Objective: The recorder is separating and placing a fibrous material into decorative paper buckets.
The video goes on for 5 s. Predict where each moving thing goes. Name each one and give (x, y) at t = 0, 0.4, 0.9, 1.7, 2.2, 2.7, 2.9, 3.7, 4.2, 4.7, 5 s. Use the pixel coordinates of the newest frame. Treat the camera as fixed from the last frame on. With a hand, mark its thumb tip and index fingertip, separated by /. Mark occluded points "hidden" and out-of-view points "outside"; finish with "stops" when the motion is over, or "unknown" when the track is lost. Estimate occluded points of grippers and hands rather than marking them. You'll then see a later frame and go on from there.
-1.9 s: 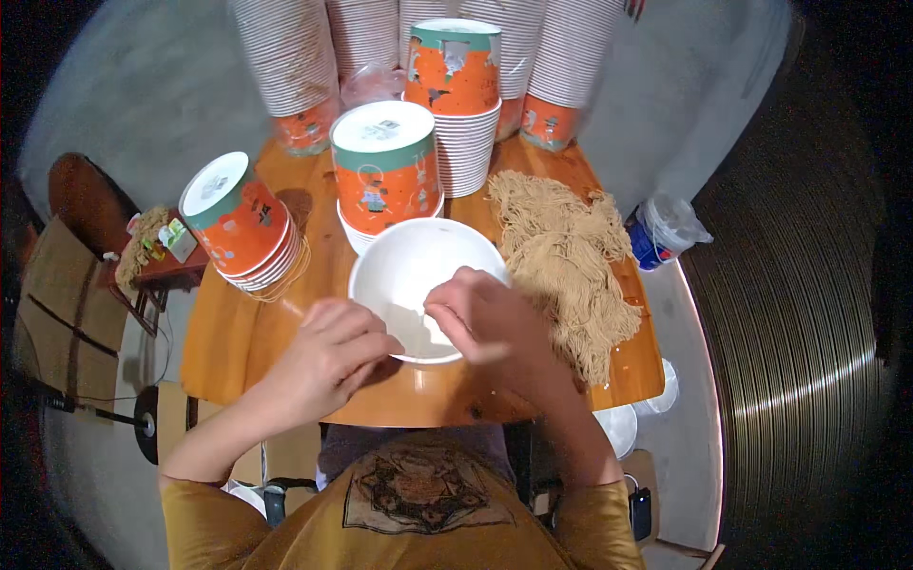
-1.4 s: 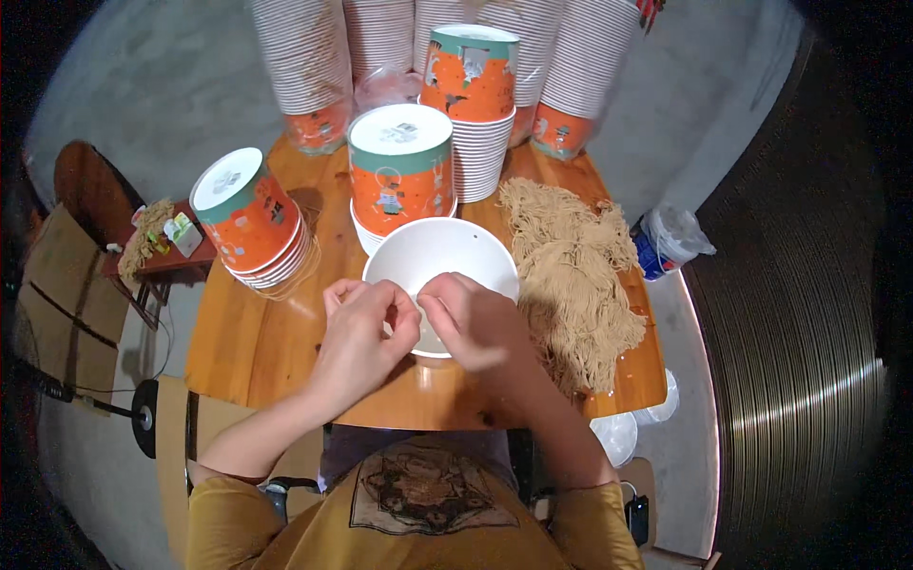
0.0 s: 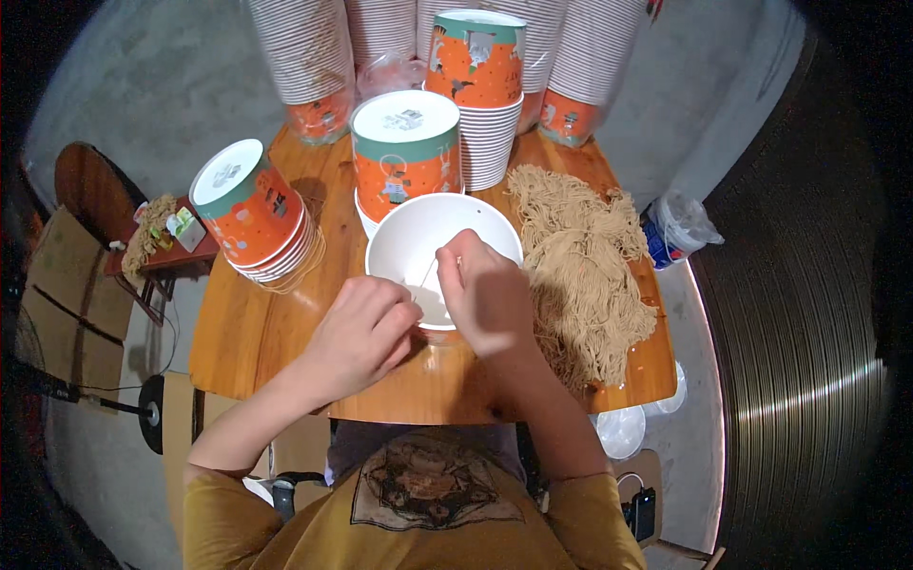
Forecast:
open paper bucket with white interior: (444, 262) (437, 264) (372, 310) (381, 318) stops
strand of tan twine: (428, 271) (420, 272) (476, 252) (486, 258) (448, 335) (442, 361) (428, 369) (425, 365) (436, 357) (429, 323) (443, 328)
left hand: (407, 334)/(411, 318) (398, 347)/(409, 331) (317, 288)/(320, 270) (454, 372)/(453, 338) (436, 340)/(434, 323) (403, 343)/(400, 326) (392, 362)/(394, 343) (398, 349)/(401, 333) (404, 332)/(398, 327) (426, 343)/(431, 311) (423, 331)/(428, 325)
right hand: (444, 255)/(455, 258) (439, 254)/(451, 258) (561, 224)/(545, 222) (531, 240)/(511, 228) (469, 328)/(464, 298) (449, 372)/(460, 367) (434, 378)/(445, 375) (420, 364)/(435, 363) (439, 350)/(451, 340) (425, 333)/(427, 329) (459, 335)/(463, 325)

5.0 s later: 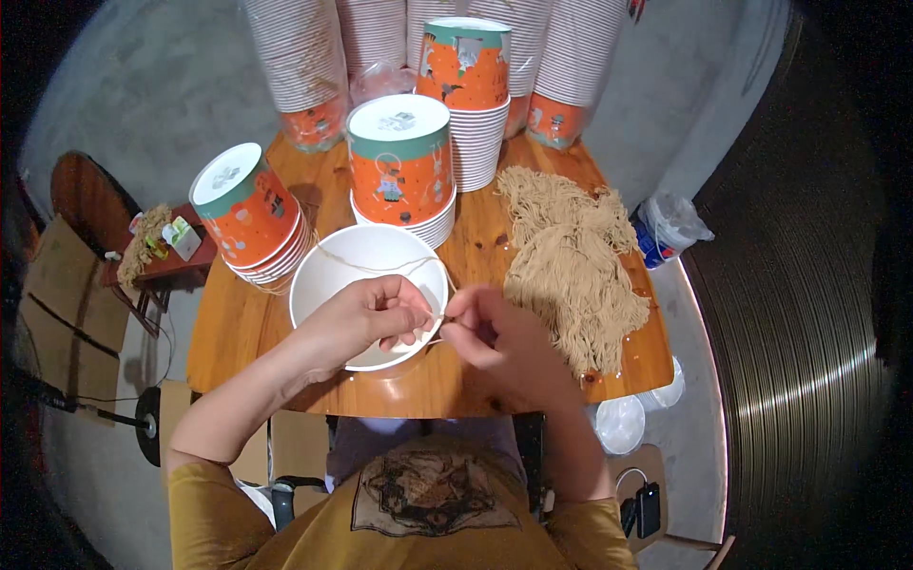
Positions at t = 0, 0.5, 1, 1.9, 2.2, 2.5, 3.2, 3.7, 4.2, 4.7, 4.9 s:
open paper bucket with white interior: (368, 296) (368, 296) (368, 296) (368, 296) (368, 296) (402, 288) stops
strand of tan twine: (439, 316) (436, 301) (455, 312) (450, 324) (445, 321) (446, 321) (443, 326) (449, 326) stops
left hand: (420, 320)/(424, 314) (446, 335)/(448, 338) (447, 324)/(446, 333) (431, 330)/(438, 308) (437, 327)/(449, 296) (431, 322)/(446, 288) (433, 330)/(426, 323) (440, 328)/(443, 305) (442, 331)/(449, 290) stops
right hand: (455, 323)/(459, 313) (446, 304)/(453, 304) (450, 346)/(462, 340) (455, 334)/(458, 325) (450, 332)/(458, 321) (448, 329)/(460, 329) (447, 331)/(456, 328) (452, 335)/(455, 335) (453, 339)/(458, 332) (461, 327)/(464, 325) (461, 334)/(464, 325)

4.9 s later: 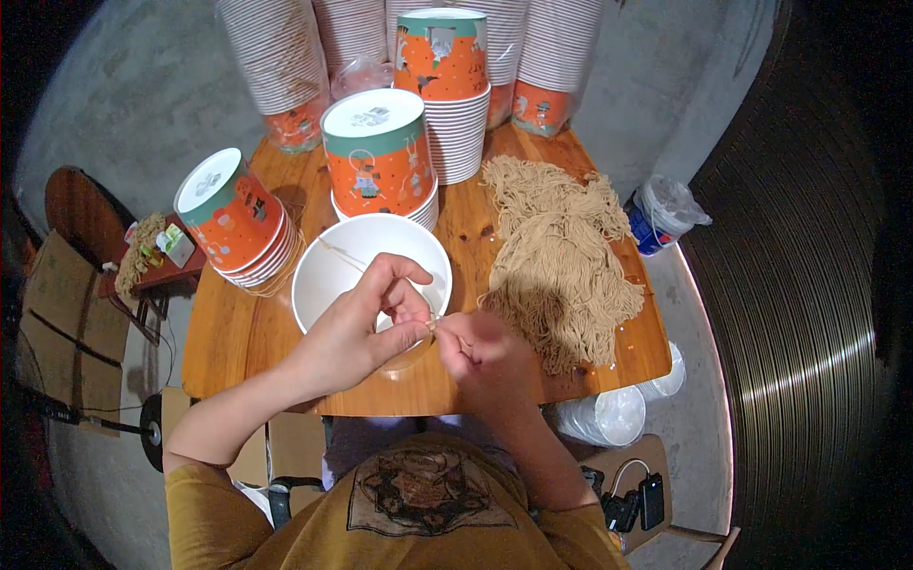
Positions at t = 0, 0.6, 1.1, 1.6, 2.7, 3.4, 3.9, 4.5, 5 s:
left hand: (424, 329)/(425, 283) (424, 330)/(425, 289) (426, 330)/(426, 290) (426, 329)/(422, 287) (422, 329)/(419, 286) (418, 326)/(415, 285) (420, 326)/(419, 286) (421, 331)/(429, 288) (407, 327)/(412, 319)

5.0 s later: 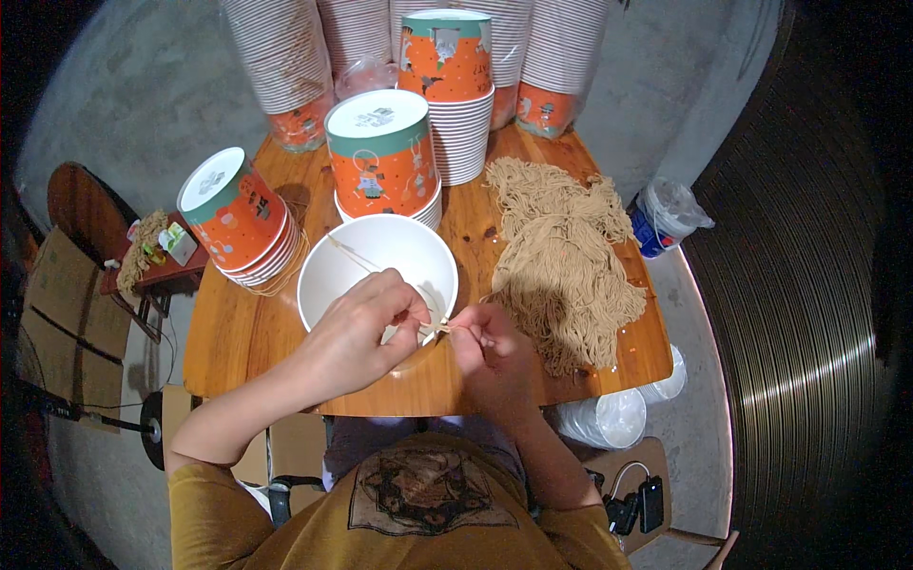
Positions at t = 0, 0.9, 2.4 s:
open paper bucket with white interior: (377, 286) (390, 282) (399, 272)
strand of tan twine: (438, 326) (433, 305) (407, 265)
left hand: (409, 328)/(414, 320) (414, 326)/(407, 319) (398, 319)/(386, 315)
right hand: (455, 332)/(457, 323) (447, 343)/(454, 335) (411, 284)/(420, 281)

